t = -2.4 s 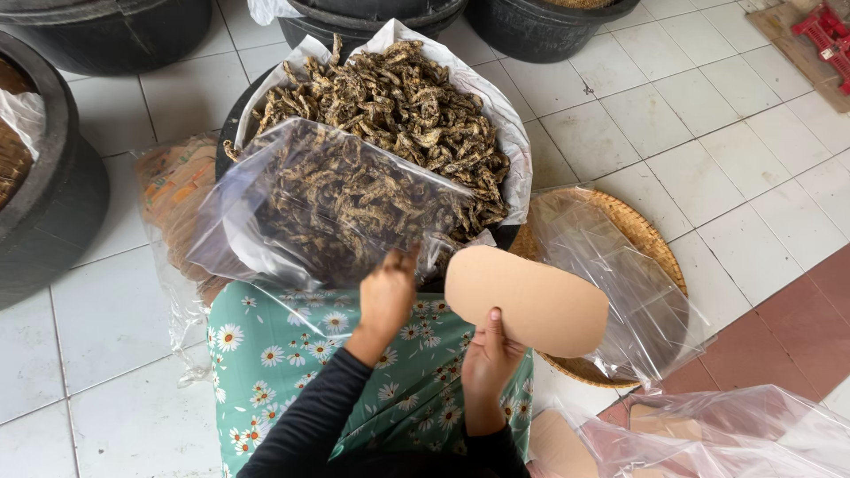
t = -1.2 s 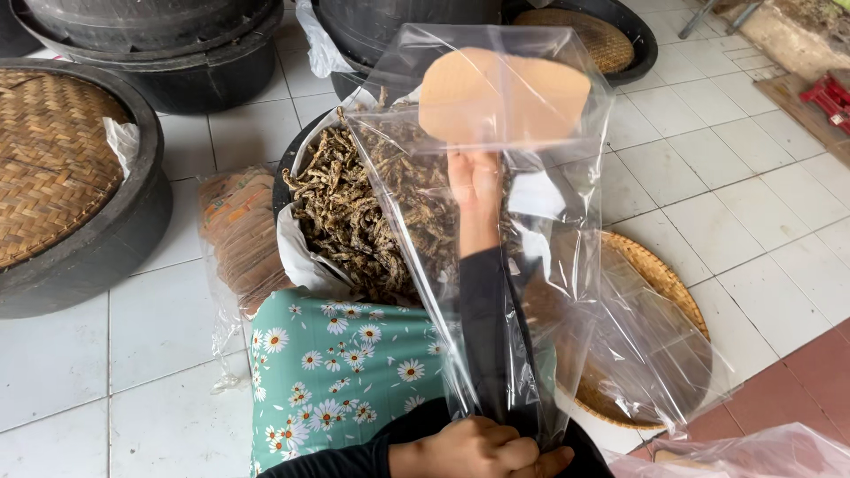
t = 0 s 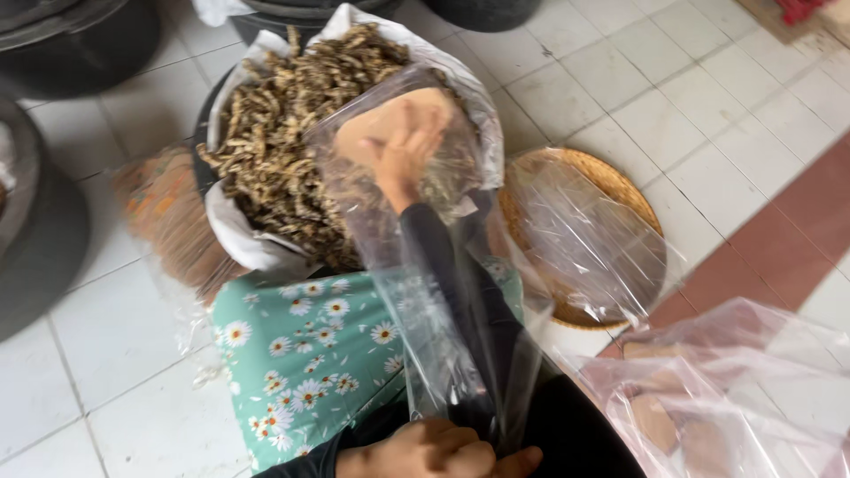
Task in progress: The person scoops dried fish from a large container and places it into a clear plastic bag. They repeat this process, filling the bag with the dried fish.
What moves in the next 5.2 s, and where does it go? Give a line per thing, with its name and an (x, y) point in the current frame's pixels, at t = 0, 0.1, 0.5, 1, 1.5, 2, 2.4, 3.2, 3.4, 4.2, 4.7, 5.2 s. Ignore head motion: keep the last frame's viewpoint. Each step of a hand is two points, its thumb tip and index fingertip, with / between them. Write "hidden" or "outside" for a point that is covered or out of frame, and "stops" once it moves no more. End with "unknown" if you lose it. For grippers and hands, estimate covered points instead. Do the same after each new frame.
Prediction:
clear plastic bag: (432, 252) (437, 248) (180, 259) outside (83, 441) (172, 319) (112, 279) (148, 293) (150, 297) (208, 299) (206, 311) (212, 347)
oval cardboard piece: (394, 126) (397, 113) (80, 178) outside outside (157, 288) (105, 277) (175, 323) (182, 325) (231, 329) (218, 312) (193, 330)
left hand: (474, 458)/(524, 459) (467, 466)/(497, 459) (312, 450)/(329, 406) outside outside (10, 318)/outside (78, 315)/outside (72, 343)/(36, 347) (44, 358)/(28, 337) (117, 314)/(119, 310) (95, 330)/(54, 317) (190, 429)/(181, 450)
right hand: (360, 140)/(408, 100) (351, 124)/(397, 92) (159, 247)/(125, 212) (213, 241)/(201, 242) (224, 275)/(230, 296) (222, 238)/(220, 243) (131, 208)/(119, 203) (213, 240)/(225, 241) (240, 248)/(238, 242) (186, 220)/(194, 223) (242, 228)/(239, 236) (260, 289)/(277, 291)

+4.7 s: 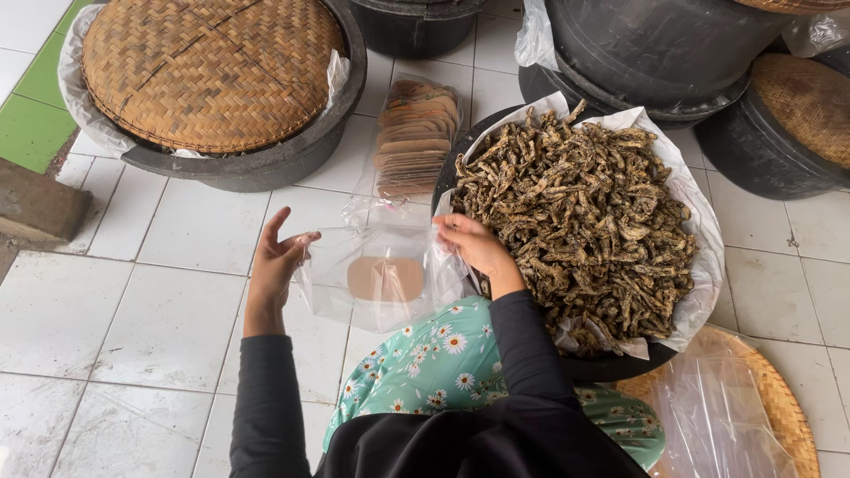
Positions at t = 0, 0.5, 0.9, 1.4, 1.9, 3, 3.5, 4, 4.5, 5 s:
clear plastic bag: (379, 272) (357, 295) (348, 267) (346, 252) (372, 283) (389, 269) (357, 257) (376, 267) (364, 275) (387, 272)
oval cardboard piece: (385, 279) (354, 273) (324, 264) (347, 243) (391, 287) (381, 272) (356, 261) (372, 282) (373, 293) (398, 279)
left hand: (309, 239)/(290, 211) (306, 343)/(286, 348) (283, 314)/(295, 305) (247, 288)/(243, 283) (276, 304)/(280, 288) (372, 228)/(370, 228) (256, 238)/(263, 234) (333, 278)/(307, 239) (290, 233)/(292, 235) (321, 216)/(325, 222)
right hand: (443, 228)/(434, 230) (418, 276)/(425, 284) (430, 257)/(425, 249) (433, 242)/(434, 248) (456, 241)/(460, 244) (450, 228)/(451, 226) (439, 229)/(449, 222) (432, 242)/(424, 215) (445, 239)/(449, 237) (448, 233)/(447, 225)

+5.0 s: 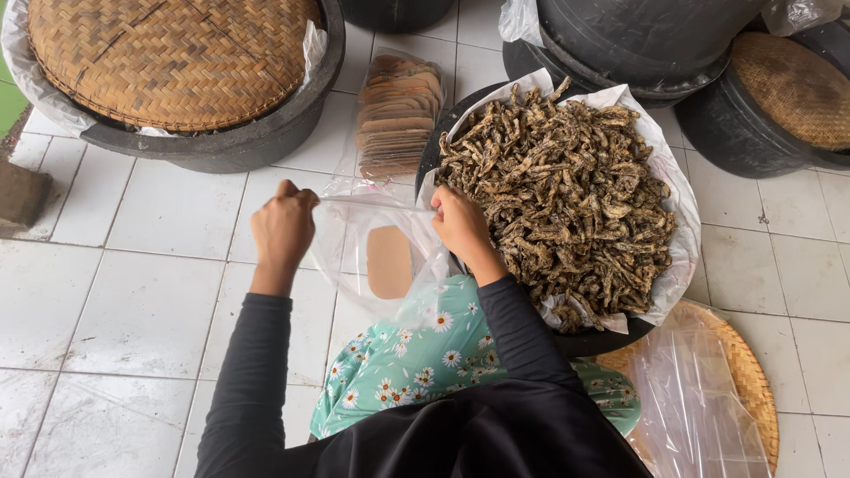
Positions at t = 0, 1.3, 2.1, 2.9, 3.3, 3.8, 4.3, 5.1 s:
clear plastic bag: (379, 255) (369, 245) (380, 270) (367, 261) (377, 259) (364, 245) (378, 252) (380, 255)
oval cardboard piece: (389, 262) (356, 254) (372, 276) (351, 256) (359, 257) stops
left hand: (309, 197)/(313, 204) (326, 294)/(298, 260) (329, 321)/(309, 263) (320, 302)/(308, 245) (329, 292)/(305, 245) (335, 276)/(300, 228) (339, 268)/(313, 217) (351, 261)/(348, 205)
right hand: (439, 215)/(439, 207) (374, 252)/(365, 247) (364, 296)/(356, 284) (364, 281)/(362, 268) (361, 268)/(360, 258) (472, 220)/(462, 180) (485, 226)/(473, 216) (525, 191)/(534, 184)

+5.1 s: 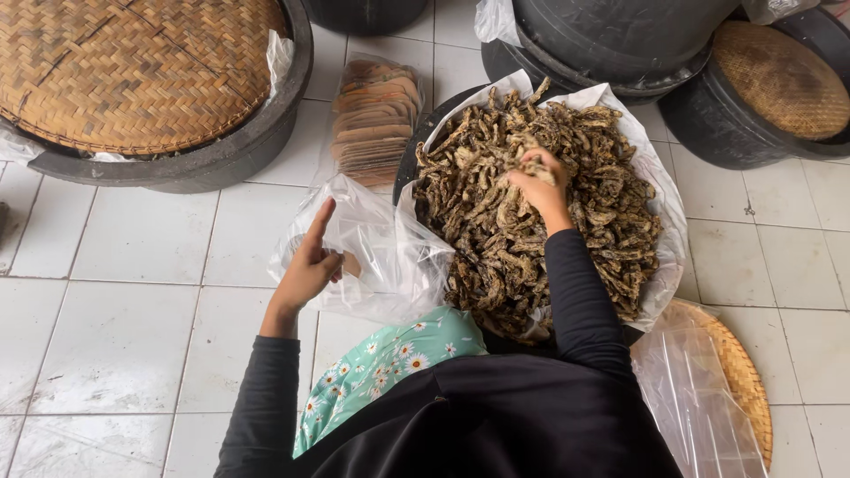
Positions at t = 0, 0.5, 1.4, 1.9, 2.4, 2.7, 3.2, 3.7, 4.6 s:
clear plastic bag: (365, 252) (340, 255) (296, 253) (296, 244) (315, 260) (328, 245) (347, 251) (343, 233) (346, 233)
handful of dried fish: (529, 179) (408, 228) (332, 282) (332, 282) (332, 282) (332, 282) (332, 282) (332, 282) hidden
handful of dried fish: hidden hidden hidden hidden hidden hidden (533, 197) (567, 177) (347, 246)
left hand: (335, 261)/(328, 203) (299, 265)/(291, 201) (247, 262)/(207, 218) (376, 281)/(381, 265) (354, 203)/(358, 202) (375, 203)/(385, 188) (389, 190)/(396, 183) (298, 255)/(271, 222) (290, 253)/(266, 199)
right hand: (512, 176)/(521, 168) (407, 231)/(405, 216) (403, 209)/(397, 197) (496, 235)/(533, 193) (514, 246)/(514, 192) (532, 226)/(504, 191) (526, 225)/(508, 207) (547, 194)/(567, 174) (361, 268)/(339, 228)

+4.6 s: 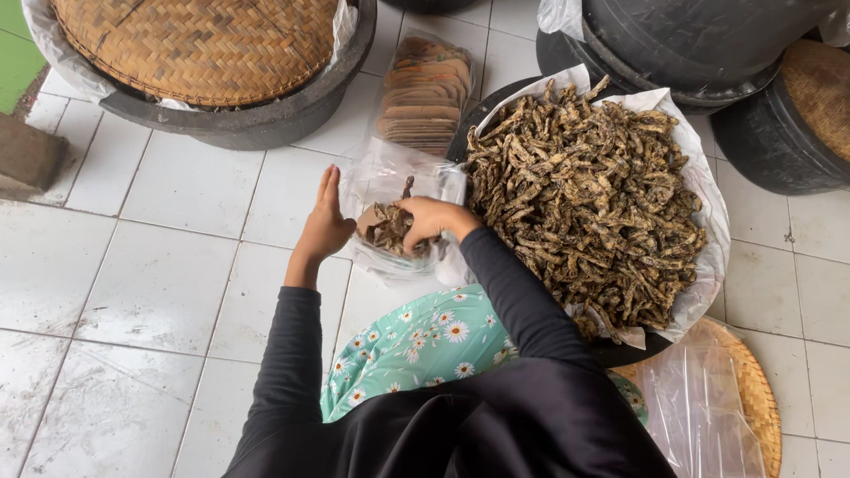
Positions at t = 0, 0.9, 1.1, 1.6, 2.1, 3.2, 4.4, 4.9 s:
handful of dried fish: hidden hidden hidden hidden (516, 243) (381, 230) hidden hidden
handful of dried fish: hidden hidden hidden hidden hidden hidden (580, 192) (639, 167)
left hand: (344, 223)/(330, 168) (359, 225)/(341, 170) (354, 228)/(337, 176) (358, 229)/(343, 176) (351, 233)/(332, 179) (357, 247)/(337, 190) (364, 247)/(344, 195) (365, 247)/(340, 197)
right hand: (407, 248)/(389, 208) (472, 264)/(467, 212) (488, 254)/(475, 209) (511, 260)/(487, 231) (512, 264)/(498, 252) (376, 195)/(409, 193) (551, 230)/(559, 186) (629, 164)/(647, 146)

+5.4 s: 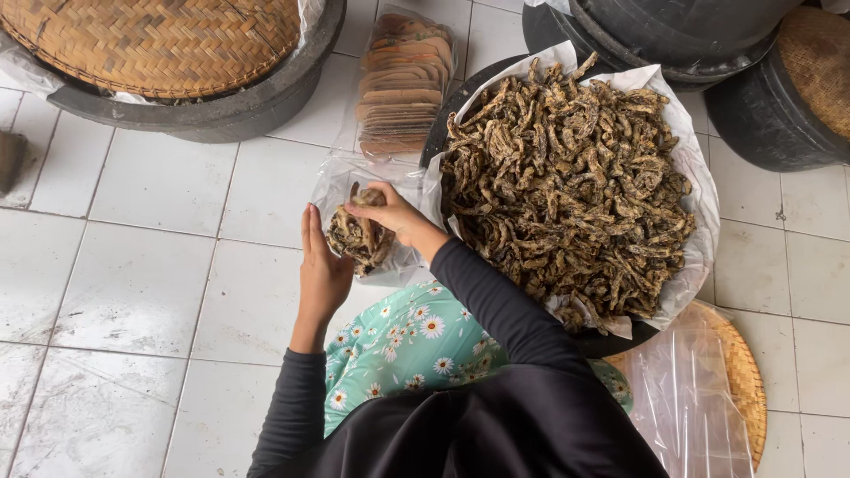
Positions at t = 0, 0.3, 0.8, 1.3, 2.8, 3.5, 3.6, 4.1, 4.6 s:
clear plastic bag: (365, 219) (366, 220) (357, 230) (358, 217) (376, 212) (368, 221) (371, 219) (346, 214) (363, 207)
handful of dried fish: hidden hidden hidden (546, 235) (491, 155) hidden hidden hidden hidden
left hand: (341, 258)/(308, 207) (345, 259)/(305, 208) (418, 241)/(392, 203) (429, 232)/(427, 227) (361, 175)/(340, 121) (316, 177)/(305, 159) (327, 187)/(304, 150) (397, 249)/(394, 223) (435, 263)/(426, 241)
right hand: (345, 204)/(365, 180) (405, 193)/(408, 171) (518, 289)/(510, 234) (533, 274)/(510, 232) (476, 178)/(497, 122) (478, 186)/(492, 158) (553, 188)/(597, 168) (524, 221)/(563, 179) (526, 235)/(562, 187)

